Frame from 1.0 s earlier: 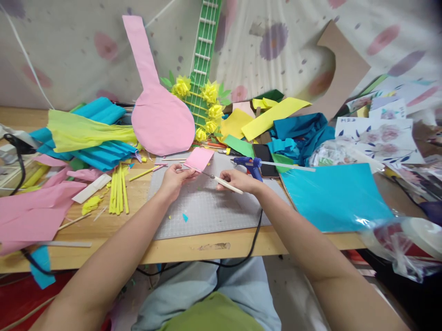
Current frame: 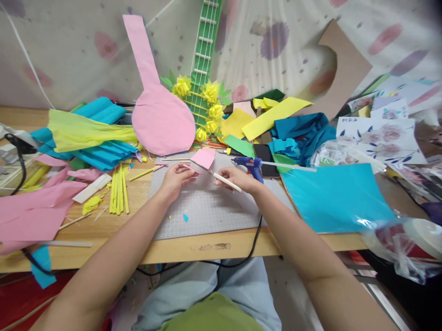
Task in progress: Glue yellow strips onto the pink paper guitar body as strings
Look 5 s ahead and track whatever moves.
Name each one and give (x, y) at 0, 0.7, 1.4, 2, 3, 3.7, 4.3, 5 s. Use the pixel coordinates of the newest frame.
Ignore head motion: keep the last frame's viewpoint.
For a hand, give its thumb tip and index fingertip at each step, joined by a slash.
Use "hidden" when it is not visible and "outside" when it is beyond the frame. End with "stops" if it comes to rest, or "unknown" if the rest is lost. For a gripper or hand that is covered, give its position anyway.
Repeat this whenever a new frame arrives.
white-handled scissors: (216, 176) (214, 170) (219, 170) (208, 178) (209, 178) (211, 179) (210, 179) (215, 173)
left hand: (197, 170)/(190, 169) (184, 159)/(182, 164) (198, 172)/(195, 170) (196, 174)/(197, 171) (198, 175)/(197, 173) (196, 174)/(199, 176) (197, 175)/(196, 172) (194, 169)/(194, 166)
right hand: (212, 182)/(221, 182) (213, 175)/(219, 171) (215, 175)/(220, 170) (205, 186)/(211, 177) (205, 183)/(214, 179) (206, 185)/(215, 180) (206, 186)/(213, 180) (210, 177)/(219, 176)

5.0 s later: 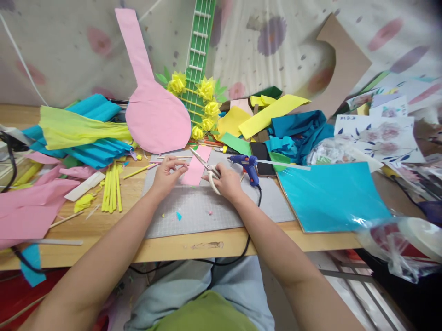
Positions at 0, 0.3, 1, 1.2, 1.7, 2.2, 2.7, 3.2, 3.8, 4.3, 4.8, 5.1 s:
white-handled scissors: (210, 171) (215, 169) (205, 176) (204, 176) (202, 178) (203, 178) (205, 177) (205, 180) (206, 176) (204, 179) (204, 179) (207, 177)
pink paper-wrapped stick: (179, 165) (182, 169) (188, 170) stops
left hand: (188, 168)/(187, 165) (189, 167)/(188, 166) (192, 172)/(192, 170) (194, 173)/(192, 174) (191, 176)/(188, 173) (192, 173)/(189, 172) (191, 170)/(190, 174) (192, 172)/(187, 176) (192, 171)/(191, 170) (193, 173)/(189, 174) stops
right hand: (204, 176)/(214, 175) (208, 172)/(218, 173) (200, 182)/(207, 176) (199, 183)/(206, 176) (196, 184)/(206, 177) (197, 183)/(207, 177) (199, 184)/(207, 177) stops

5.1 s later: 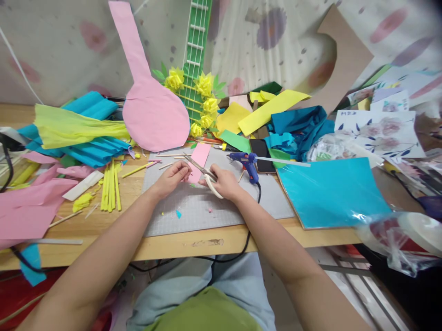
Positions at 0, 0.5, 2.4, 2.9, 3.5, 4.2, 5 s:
white-handled scissors: (207, 175) (204, 176) (215, 168) (215, 166) (217, 170) (223, 169) (222, 172)
pink paper-wrapped stick: (186, 168) (186, 168) hidden hidden (154, 163) stops
short wooden stick: (166, 166) (166, 166) (166, 166) (166, 166) (166, 166) (177, 172) (190, 178)
right hand: (200, 182)/(209, 177) (199, 184)/(208, 178) (209, 172)/(218, 170) (209, 172)/(218, 171) (215, 175)/(221, 171) (220, 172)/(222, 169) (223, 177)/(226, 181)

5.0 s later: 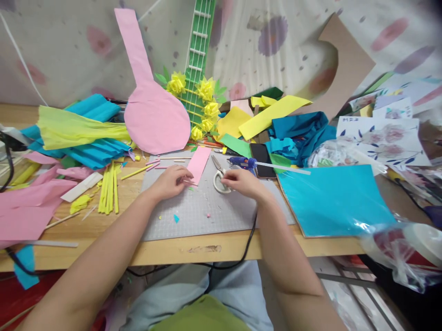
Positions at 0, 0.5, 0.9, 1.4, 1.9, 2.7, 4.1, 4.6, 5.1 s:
blue hot glue gun: (245, 164) (246, 164) (248, 154) (218, 173) (218, 172) (221, 169) (244, 164) stops
short wooden stick: (189, 182) (190, 180) (191, 178) (188, 173) (188, 173) (190, 176) (187, 169) (187, 170) (189, 174)
left hand: (184, 181)/(192, 179) (190, 178)/(191, 179) (193, 173)/(193, 169) (190, 172)/(190, 168) (190, 173)/(191, 169) (192, 175)/(194, 171) (187, 168)/(186, 168) (185, 168)/(185, 167) (188, 173)/(186, 174)
right hand: (223, 182)/(226, 186) (241, 171)/(245, 171) (242, 160)/(238, 166) (214, 180)/(217, 183) (214, 180)/(216, 183) (216, 176)/(221, 183) (240, 176)/(250, 172) (190, 171)/(191, 175) (190, 178)/(192, 180)

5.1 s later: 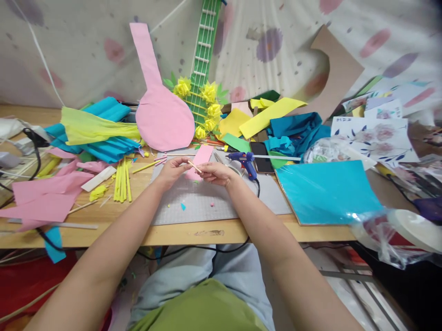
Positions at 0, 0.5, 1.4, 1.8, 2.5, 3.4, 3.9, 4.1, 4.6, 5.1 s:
pink paper strip: (201, 160) (201, 160) (193, 157) (193, 158) (192, 158) (191, 158) (196, 156) (196, 156) (193, 151) (194, 152)
left hand: (194, 165)/(192, 167) (186, 168)/(186, 164) (190, 164)/(190, 162) (195, 166)/(193, 163) (191, 169)/(194, 164) (190, 167)/(192, 165) (191, 173)/(191, 163) (193, 175)/(192, 164) (191, 167)/(187, 157) (194, 169)/(191, 159)
right hand: (195, 169)/(197, 172) (198, 173)/(199, 175) (203, 165)/(204, 169) (200, 171)/(198, 173) (197, 174)/(196, 176) (195, 176)/(197, 178) (196, 176)/(196, 178) (196, 176)/(197, 178) (198, 164)/(201, 166) (198, 167)/(203, 166)

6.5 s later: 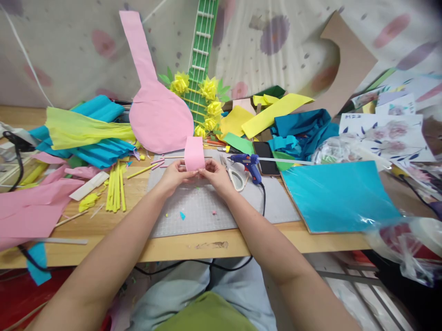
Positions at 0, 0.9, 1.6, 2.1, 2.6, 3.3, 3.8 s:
left hand: (200, 174)/(193, 163) (197, 174)/(196, 166) (193, 173)/(195, 169) (196, 170)/(196, 166) (199, 169)/(197, 162) (197, 169)/(192, 163) (197, 163)/(196, 164)

